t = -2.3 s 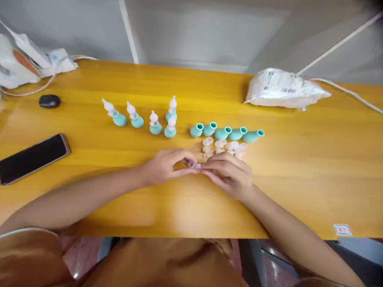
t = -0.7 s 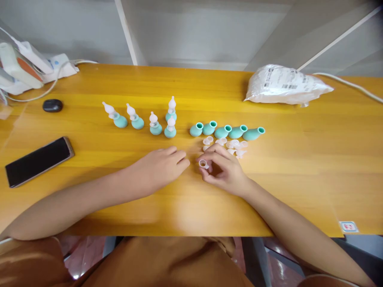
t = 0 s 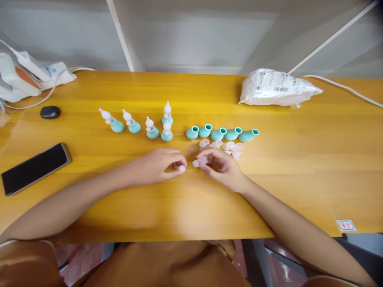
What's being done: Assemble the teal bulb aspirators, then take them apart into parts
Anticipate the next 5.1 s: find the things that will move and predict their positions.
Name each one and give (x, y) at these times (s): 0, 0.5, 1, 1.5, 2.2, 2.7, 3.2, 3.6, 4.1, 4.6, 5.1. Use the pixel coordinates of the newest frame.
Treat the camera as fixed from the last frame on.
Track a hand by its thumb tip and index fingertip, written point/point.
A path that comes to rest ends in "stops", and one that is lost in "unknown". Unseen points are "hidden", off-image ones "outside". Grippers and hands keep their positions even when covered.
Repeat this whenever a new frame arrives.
clear plastic connector: (200, 162) (199, 165) (198, 166) (198, 169) (196, 172) (196, 173) (195, 174) (195, 174) (197, 173) (195, 172) (194, 173)
white nozzle tip: (182, 169) (189, 173) (189, 172) (187, 169) (188, 172) (188, 173) (188, 175) (189, 174) (188, 171) stops
left hand: (182, 171)/(183, 172) (190, 178)/(192, 173) (191, 177)/(191, 168) (189, 174)/(184, 168) (189, 176)/(185, 171) (189, 178)/(185, 174) (189, 179)/(185, 178) (189, 179)/(187, 179) (190, 177)/(189, 167) (189, 176)/(189, 175) (188, 178)/(187, 175)
right hand: (200, 165)/(196, 160) (197, 169)/(194, 164) (198, 171)/(190, 161) (198, 174)/(192, 169) (197, 175)/(196, 173) (198, 178)/(195, 175) (195, 178)/(193, 175) (196, 177)/(192, 173) (197, 176)/(195, 174) (196, 177)/(194, 175) (195, 177)/(192, 175)

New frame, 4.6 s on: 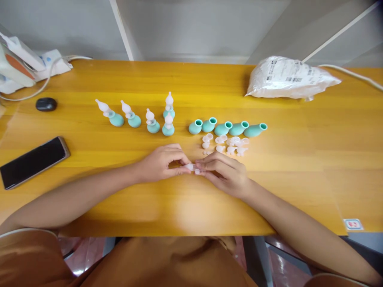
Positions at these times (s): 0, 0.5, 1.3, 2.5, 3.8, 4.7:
clear plastic connector: (197, 168) (196, 169) (196, 167) (243, 151) (206, 155) (203, 166)
white nozzle tip: (190, 167) (188, 168) (187, 165) (246, 143) (218, 153) (215, 162)
teal bulb: (195, 127) (195, 127) (195, 127) (194, 124) (182, 157) (184, 166)
left hand: (191, 172)/(191, 171) (190, 173)/(189, 171) (188, 169)/(188, 166) (190, 127)/(189, 128) (190, 169)/(189, 154) (191, 171)/(184, 164)
right hand: (198, 173)/(196, 171) (197, 173)/(194, 171) (196, 171)/(194, 169) (236, 147)/(241, 149) (207, 159)/(203, 152) (206, 170)/(202, 163)

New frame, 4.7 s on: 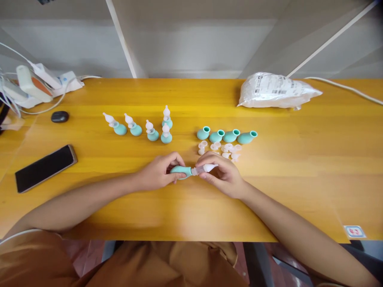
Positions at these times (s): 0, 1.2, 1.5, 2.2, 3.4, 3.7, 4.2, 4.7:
white nozzle tip: (209, 167) (206, 171) (206, 173) (205, 175) (204, 176) (203, 176) (203, 173) (199, 169)
left hand: (187, 176)/(181, 170) (186, 176)/(182, 174) (186, 177)/(183, 174) (185, 178)/(181, 176) (185, 179)/(188, 175) (184, 177)/(187, 175) (185, 175)/(187, 172) (185, 170)/(181, 166)
right hand: (200, 174)/(197, 169) (198, 175)/(194, 171) (200, 175)/(195, 172) (198, 178)/(193, 174) (194, 181)/(192, 176) (192, 179)/(192, 177) (193, 177)/(191, 170) (201, 173)/(193, 164)

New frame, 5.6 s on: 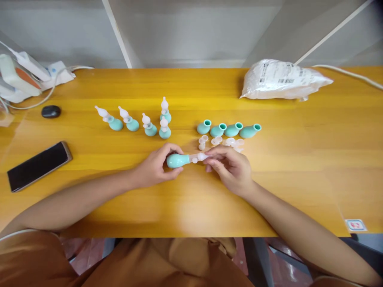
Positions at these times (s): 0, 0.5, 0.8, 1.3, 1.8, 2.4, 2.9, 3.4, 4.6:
clear plastic connector: (194, 159) (211, 166) (219, 136) (190, 111) (186, 111) stops
white nozzle tip: (202, 157) (218, 163) (226, 133) (192, 105) (188, 104) stops
teal bulb: (177, 160) (199, 168) (207, 140) (187, 118) stops
left hand: (182, 169)/(181, 155) (188, 181)/(187, 161) (186, 175)/(174, 181) (181, 177)/(172, 181) (178, 178)/(172, 180) (185, 184)/(178, 184) stops
right hand: (208, 161)/(206, 156) (224, 162)/(225, 163) (229, 133)/(234, 133) (187, 98)/(193, 101) (186, 100)/(187, 98) (235, 131)/(233, 132) (217, 148)/(214, 148) (212, 149)/(204, 150) (212, 151)/(207, 153)

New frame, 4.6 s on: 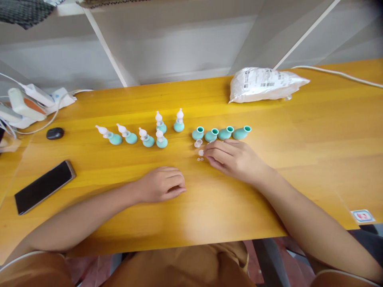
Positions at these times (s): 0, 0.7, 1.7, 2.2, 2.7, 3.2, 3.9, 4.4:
white nozzle tip: (201, 152) (213, 153) (193, 171) (192, 171) (190, 171) stops
tiny clear valve: (199, 159) (200, 158) (183, 174) (185, 175) (184, 171) (184, 171) (185, 171) hidden
left hand: (185, 189)/(180, 192) (197, 162)/(198, 158) (186, 178)/(180, 174) (187, 177)/(183, 173) (186, 174)/(184, 171) stops
right hand: (208, 156)/(203, 158) (221, 150)/(213, 152) (197, 167)/(194, 167) (194, 166)/(191, 166) (193, 167)/(189, 166) stops

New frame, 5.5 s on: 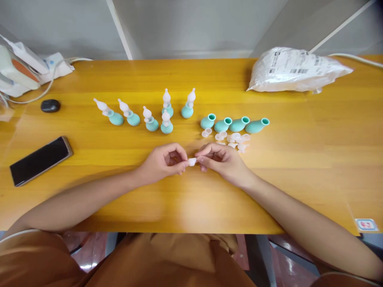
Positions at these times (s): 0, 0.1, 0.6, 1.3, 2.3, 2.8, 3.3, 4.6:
white nozzle tip: (192, 162) (193, 162) (193, 162) (192, 161) (185, 161) (185, 161) (185, 161) (183, 165)
clear plastic connector: (206, 132) (206, 132) (206, 132) (206, 132) (206, 132) (206, 134) (205, 138) (187, 169)
left hand: (191, 166)/(184, 162) (191, 167)/(185, 162) (191, 167)/(184, 163) (191, 169)/(184, 160) (183, 165)/(187, 160) (183, 165)/(187, 160) (184, 166)/(187, 160) (193, 178)/(193, 165)
right hand: (197, 159)/(197, 159) (197, 158)/(197, 158) (197, 159)/(198, 159) (196, 160)/(196, 159) (212, 145)/(203, 140) (211, 145)/(204, 142) (214, 145)/(202, 139) (199, 176)/(189, 178)

